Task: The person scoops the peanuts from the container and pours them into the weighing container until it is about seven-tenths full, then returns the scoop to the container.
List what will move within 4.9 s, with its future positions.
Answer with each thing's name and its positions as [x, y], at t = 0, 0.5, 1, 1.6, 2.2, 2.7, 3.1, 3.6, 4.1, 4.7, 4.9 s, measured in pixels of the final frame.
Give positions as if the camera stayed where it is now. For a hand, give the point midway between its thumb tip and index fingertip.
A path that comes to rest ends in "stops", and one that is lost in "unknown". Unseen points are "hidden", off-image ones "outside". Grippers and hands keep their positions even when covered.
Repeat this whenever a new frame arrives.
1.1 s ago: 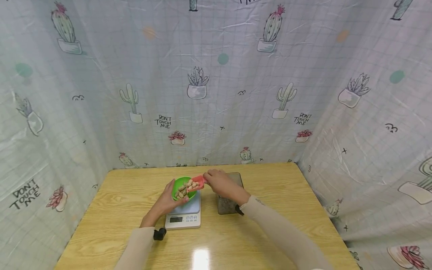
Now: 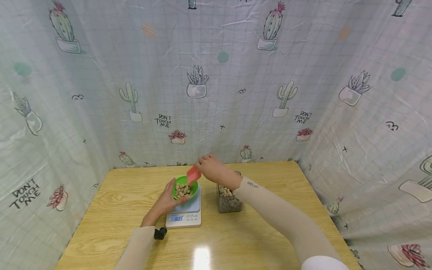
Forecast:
red plastic scoop: [193, 175] [196, 175] [203, 174] [223, 168] [232, 174] [232, 181] [233, 182] [229, 185] stops
right hand: [197, 169] [204, 174] [213, 172] [233, 170] [241, 173] [238, 176] [235, 177] [234, 180] [233, 182] [234, 186] [234, 185]

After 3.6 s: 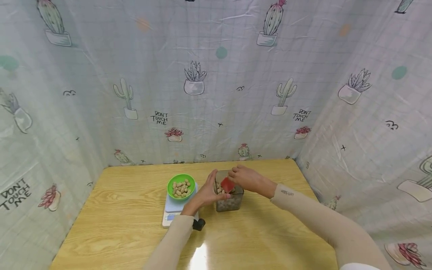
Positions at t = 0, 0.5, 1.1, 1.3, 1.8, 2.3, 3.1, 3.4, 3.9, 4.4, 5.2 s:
red plastic scoop: [227, 184] [228, 184] [228, 186] [227, 187] [227, 190] [226, 187] [227, 186] [227, 185] [228, 181] [233, 178] [237, 171]
right hand: [232, 179] [231, 180] [233, 184] [232, 184] [231, 190] [231, 186] [232, 185] [235, 185] [236, 182] [242, 180] [245, 172]

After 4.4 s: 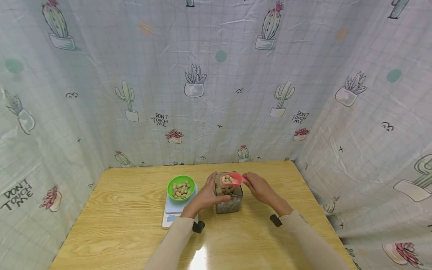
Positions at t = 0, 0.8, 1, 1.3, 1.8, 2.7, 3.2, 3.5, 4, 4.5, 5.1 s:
red plastic scoop: [232, 179] [236, 172] [233, 169] [228, 165] [219, 165] [199, 173] [196, 177] [192, 179] [190, 179] [192, 176] [199, 175]
left hand: [222, 184] [219, 182] [215, 179] [210, 176] [192, 175] [177, 185] stops
right hand: [241, 181] [244, 172] [242, 169] [237, 166] [227, 165] [207, 172] [201, 176] [197, 176] [194, 172] [196, 171] [206, 171]

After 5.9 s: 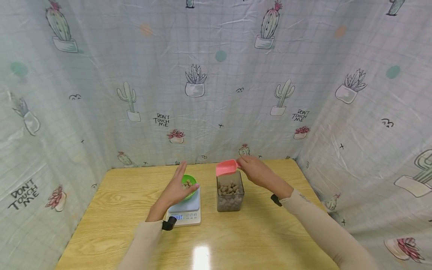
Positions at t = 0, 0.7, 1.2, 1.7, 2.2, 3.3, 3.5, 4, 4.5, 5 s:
red plastic scoop: [227, 167] [233, 174] [232, 179] [232, 179] [230, 181] [227, 189] [226, 187] [227, 183] [230, 181] [234, 179]
left hand: [191, 173] [218, 179] [223, 182] [223, 182] [224, 182] [224, 183] [224, 182] [223, 182] stops
right hand: [237, 168] [242, 172] [240, 175] [238, 174] [233, 178] [230, 189] [230, 186] [233, 182] [239, 181] [242, 179]

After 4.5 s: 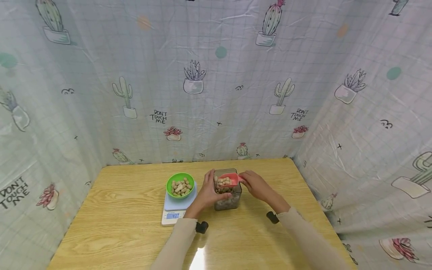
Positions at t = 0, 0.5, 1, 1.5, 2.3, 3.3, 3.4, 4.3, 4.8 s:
red plastic scoop: [228, 180] [232, 178] [230, 172] [222, 167] [208, 167] [195, 173] [194, 175] [190, 177] [189, 172]
left hand: [222, 181] [219, 179] [213, 175] [199, 174] [176, 182] [176, 186] unknown
right hand: [237, 180] [241, 178] [238, 172] [230, 167] [215, 168] [203, 172] [201, 173] [194, 171] [193, 167]

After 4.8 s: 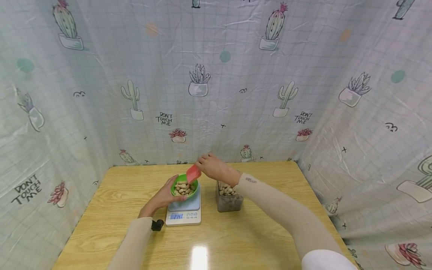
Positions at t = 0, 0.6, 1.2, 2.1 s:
red plastic scoop: [193, 173] [202, 167] [221, 166] [230, 180]
right hand: [197, 168] [209, 167] [230, 166] [239, 179]

